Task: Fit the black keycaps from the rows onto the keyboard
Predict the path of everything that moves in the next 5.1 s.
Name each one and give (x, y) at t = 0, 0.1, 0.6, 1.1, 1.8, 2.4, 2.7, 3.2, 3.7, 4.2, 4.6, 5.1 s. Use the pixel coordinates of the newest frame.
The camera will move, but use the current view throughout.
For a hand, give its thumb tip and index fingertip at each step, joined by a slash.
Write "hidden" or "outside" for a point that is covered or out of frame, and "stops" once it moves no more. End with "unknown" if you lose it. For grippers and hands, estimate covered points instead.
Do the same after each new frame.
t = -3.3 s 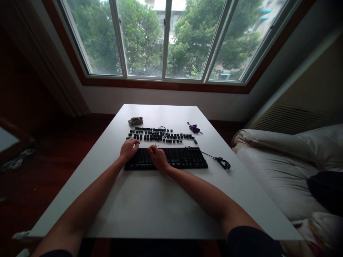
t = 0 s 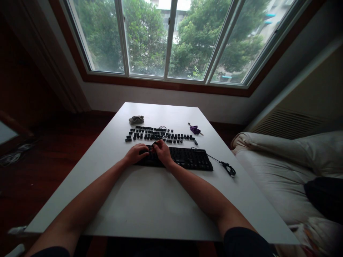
black keycap: (150, 149) (150, 149) (150, 148) (150, 148) (135, 139) (137, 139) (136, 139) (133, 138) (134, 139) (135, 139) (132, 139) (131, 140)
left hand: (149, 154)/(149, 151) (149, 153)/(149, 152) (148, 153)/(150, 147) (149, 153)/(151, 150) (137, 140)/(137, 139) (139, 140)/(139, 138) (138, 140)/(138, 137) (135, 139)/(136, 138) (137, 139)/(137, 138) (137, 140)/(138, 138) (134, 139)/(136, 138) (134, 140)/(135, 139)

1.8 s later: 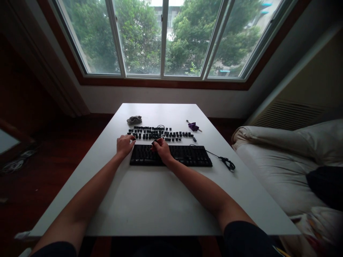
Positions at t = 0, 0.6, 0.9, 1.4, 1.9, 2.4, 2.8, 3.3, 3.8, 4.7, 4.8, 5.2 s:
black keycap: (133, 140) (135, 139) (134, 139) (131, 139) (132, 139) (133, 139) (130, 140) (130, 141) (126, 139) stops
left hand: (135, 141)/(135, 139) (137, 140)/(137, 138) (136, 140)/(136, 137) (133, 140)/(134, 138) (135, 140)/(135, 138) (135, 140)/(136, 138) (132, 140)/(134, 138) (132, 141)/(133, 140) (126, 139)/(129, 136) stops

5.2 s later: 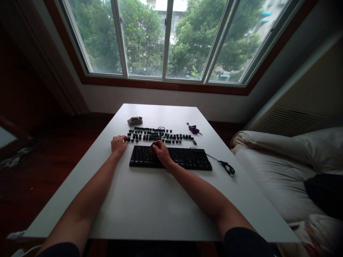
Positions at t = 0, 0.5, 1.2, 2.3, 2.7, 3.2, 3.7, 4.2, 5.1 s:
small keycap puller: (153, 145) (153, 145) (153, 145) (150, 148) stops
right hand: (153, 145)/(154, 145) (153, 145)/(154, 145) (153, 145)/(154, 145) (149, 150)/(149, 150) (149, 156)/(148, 154) (147, 153)/(147, 153) stops

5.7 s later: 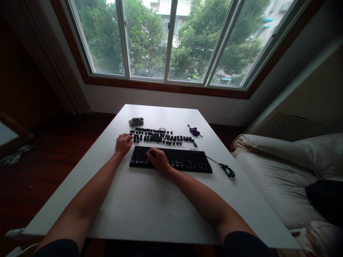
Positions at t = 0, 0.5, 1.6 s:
left hand: (132, 140)/(134, 138) (139, 144)/(141, 144) (139, 145)/(141, 145)

